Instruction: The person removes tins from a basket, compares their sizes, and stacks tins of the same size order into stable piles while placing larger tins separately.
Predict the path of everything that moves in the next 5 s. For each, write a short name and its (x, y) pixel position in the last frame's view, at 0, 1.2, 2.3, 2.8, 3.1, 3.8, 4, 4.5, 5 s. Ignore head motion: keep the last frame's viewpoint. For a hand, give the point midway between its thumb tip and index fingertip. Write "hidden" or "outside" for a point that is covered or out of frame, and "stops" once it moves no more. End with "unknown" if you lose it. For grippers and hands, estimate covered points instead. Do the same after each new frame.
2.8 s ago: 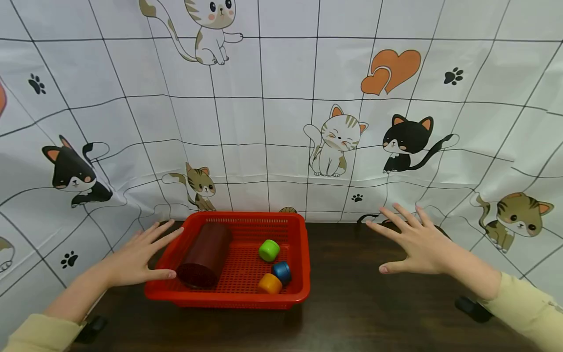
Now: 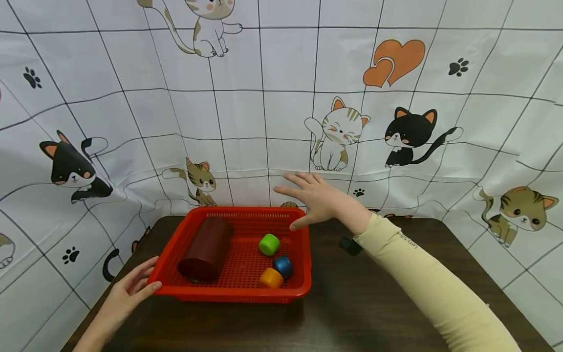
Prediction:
small green tin: (269, 244) (269, 244) (269, 244) (269, 244) (266, 245) (266, 241) (265, 234) (266, 227) (267, 224)
right hand: (279, 207) (257, 220) (260, 237) (262, 241) (266, 245) (263, 241) (261, 236) (261, 227) (262, 225)

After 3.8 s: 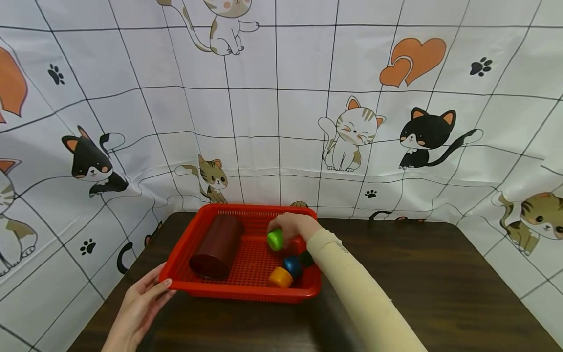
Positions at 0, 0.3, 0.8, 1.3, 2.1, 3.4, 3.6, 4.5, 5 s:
small green tin: (276, 240) (276, 233) (276, 226) (278, 223) (297, 216) (346, 232) (348, 237) (350, 262) (348, 275)
right hand: (273, 240) (272, 235) (271, 226) (272, 224) (289, 216) (338, 231) (339, 236) (342, 262) (341, 274)

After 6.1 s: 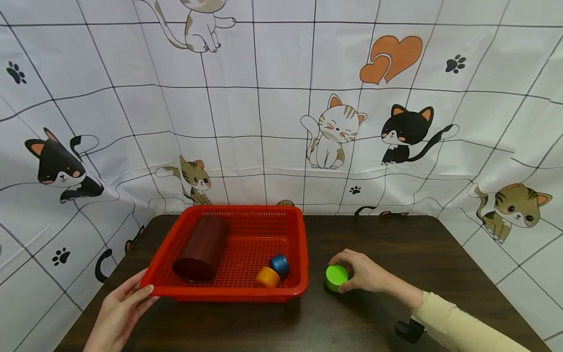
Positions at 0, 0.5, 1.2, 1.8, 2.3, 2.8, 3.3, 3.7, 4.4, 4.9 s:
right hand: (330, 277) (331, 276) (331, 275) (332, 264) (323, 244) (307, 231) (287, 229) (271, 222) (251, 245) (251, 264)

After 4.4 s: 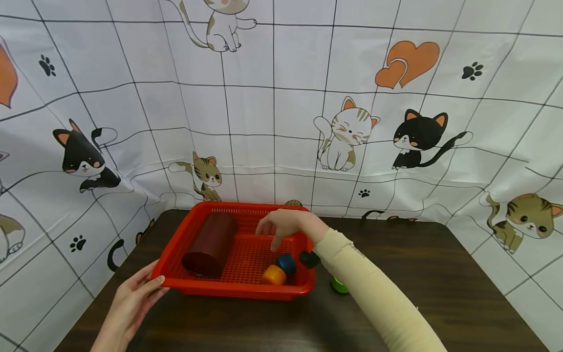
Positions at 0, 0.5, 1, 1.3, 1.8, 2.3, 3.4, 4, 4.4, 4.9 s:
small orange tin: (274, 276) (274, 276) (276, 278) (274, 278) (264, 271) (261, 265) (257, 237) (269, 229) (284, 229) (310, 234)
right hand: (261, 243) (260, 261) (265, 274) (268, 277) (261, 270) (256, 263) (252, 236) (259, 230) (274, 229) (302, 234)

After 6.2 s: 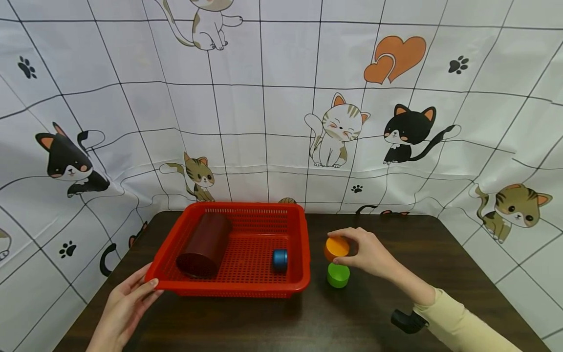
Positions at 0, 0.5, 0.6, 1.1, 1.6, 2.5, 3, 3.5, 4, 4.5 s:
small orange tin: (337, 249) (340, 256) (341, 257) (341, 262) stops
right hand: (328, 248) (331, 255) (332, 256) (331, 262) (331, 264) (332, 265) (332, 265) (332, 265) (329, 254) (318, 235)

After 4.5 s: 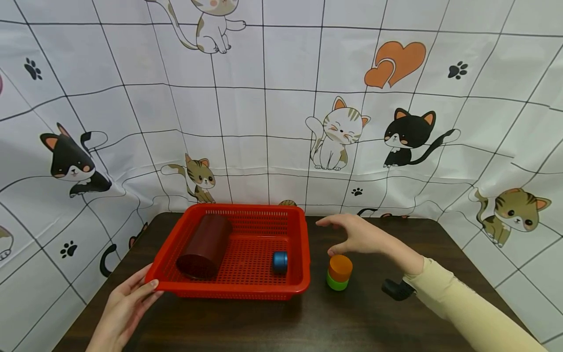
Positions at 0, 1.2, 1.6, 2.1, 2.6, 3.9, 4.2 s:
small blue tin: (280, 262) (280, 262) (280, 262) (280, 262) (274, 260) (256, 240) (257, 232)
right hand: (318, 237) (259, 221) (258, 239) (262, 257) (267, 263) (248, 241) (250, 233)

